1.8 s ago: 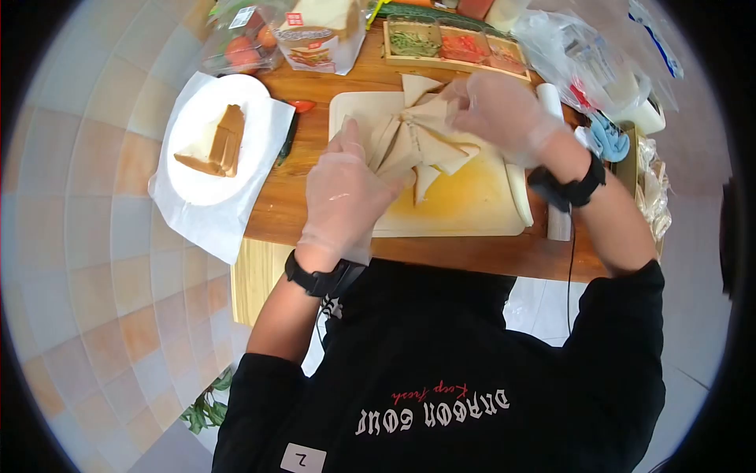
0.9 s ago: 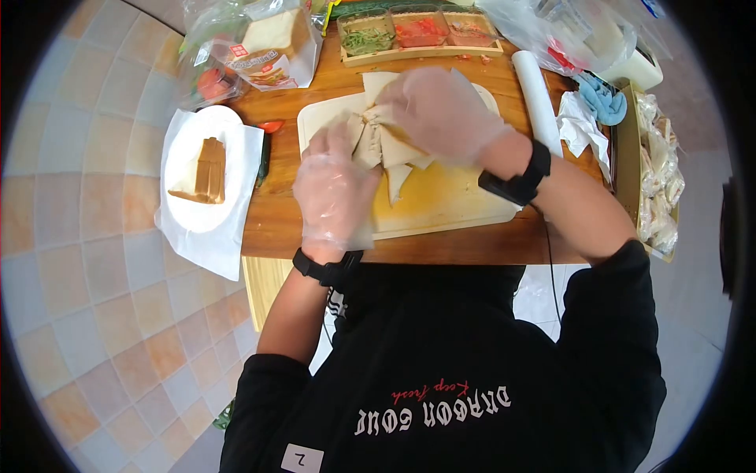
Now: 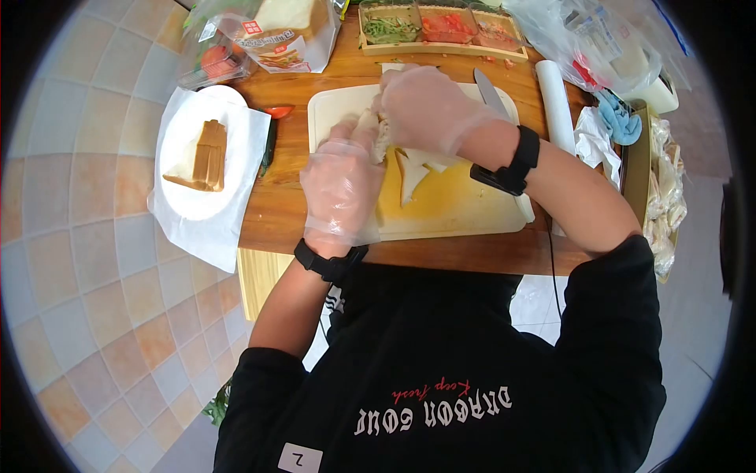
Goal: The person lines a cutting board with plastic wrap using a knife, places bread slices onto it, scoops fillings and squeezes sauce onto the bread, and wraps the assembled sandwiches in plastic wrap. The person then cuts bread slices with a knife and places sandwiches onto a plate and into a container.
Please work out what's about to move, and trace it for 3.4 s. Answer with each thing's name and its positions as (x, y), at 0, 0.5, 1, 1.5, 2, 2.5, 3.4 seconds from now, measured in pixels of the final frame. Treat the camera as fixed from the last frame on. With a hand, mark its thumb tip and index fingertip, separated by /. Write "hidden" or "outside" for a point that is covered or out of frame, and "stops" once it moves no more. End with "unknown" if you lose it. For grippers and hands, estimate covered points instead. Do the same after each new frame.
stack of large bread triangles: (372, 132) (369, 135) (357, 152) (376, 165) (378, 188) (374, 186) (339, 157)
left hand: (373, 158)/(371, 129) (366, 154)/(369, 140) (353, 190)/(306, 128) (357, 192)/(370, 159) (365, 199)/(363, 176) (354, 206)/(348, 173) (303, 208)/(271, 159)
right hand: (396, 121)/(389, 112) (399, 117)/(401, 115) (409, 126)/(385, 106) (405, 151)/(368, 132) (411, 166)/(400, 161) (409, 169)/(404, 162) (366, 180)/(364, 148)

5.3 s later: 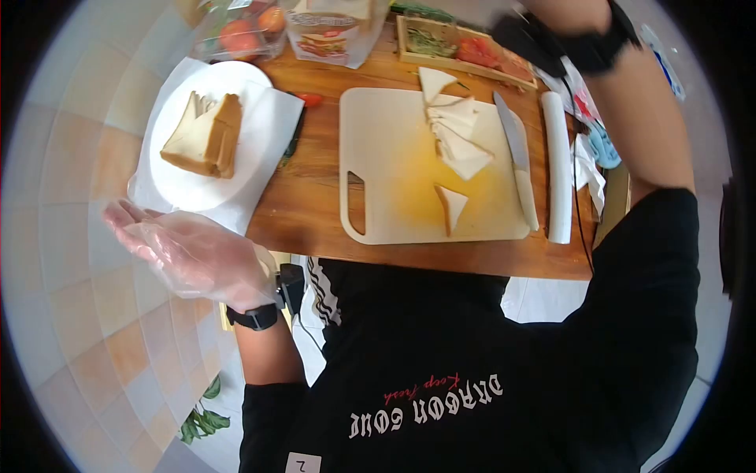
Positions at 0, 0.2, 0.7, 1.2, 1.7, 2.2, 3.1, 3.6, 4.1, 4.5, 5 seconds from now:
bread triangle with crust edge: (435, 80) (435, 80) (435, 80) (435, 80) (435, 80) (435, 80) (436, 82) (444, 78) (461, 113) (463, 119) (463, 119)
left hand: (159, 219)/(118, 202) (261, 190)/(215, 127) (413, 148)/(400, 109) (431, 152)/(426, 133) (443, 163)/(452, 141) (431, 153)/(446, 132) (423, 86)/(406, 80) (443, 87)/(429, 85) (455, 113)/(457, 85) (428, 134)/(427, 99) (417, 138)/(412, 102)
right hand: (319, 18)/(302, 4) (474, 112)/(470, 102) (490, 153)/(476, 135) (489, 151)/(471, 140) (481, 170)/(469, 147) (488, 175)/(478, 153) (478, 136)/(475, 127) (493, 79)/(486, 67) (481, 107)/(467, 97) (494, 137)/(486, 127) (466, 214)/(457, 207)

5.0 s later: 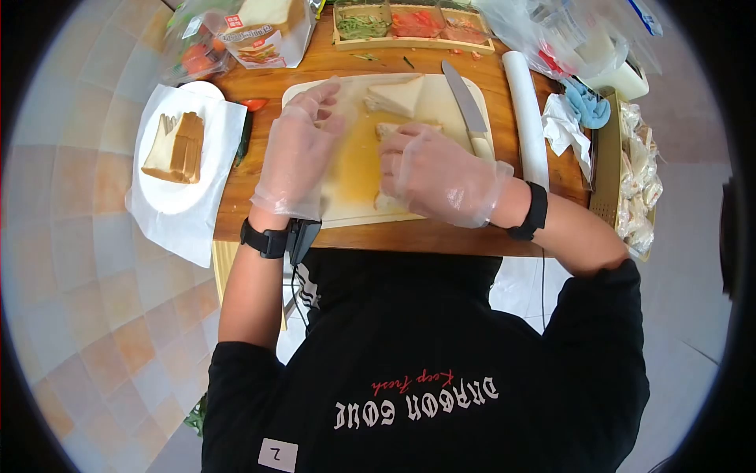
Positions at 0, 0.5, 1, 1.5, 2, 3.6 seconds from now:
small bread triangle: (385, 196) (390, 190) (401, 138) (403, 140) (389, 98) (197, 96)
bread triangle with crust edge: (399, 92) (399, 92) (399, 92) (399, 92) (389, 88) (193, 90)
small stack of bread triangles: (392, 102) (392, 102) (392, 102) (392, 102) (386, 95) (199, 98)
left hand: (340, 121)/(334, 88) (342, 130)/(343, 110) (327, 133)/(331, 117) (337, 111)/(345, 93) (325, 113)/(327, 86) (156, 170)/(147, 168)
right hand: (410, 191)/(397, 185) (411, 193)/(410, 189) (418, 137)/(418, 119) (418, 154)/(415, 123) (410, 96)/(396, 74) (209, 80)/(208, 74)

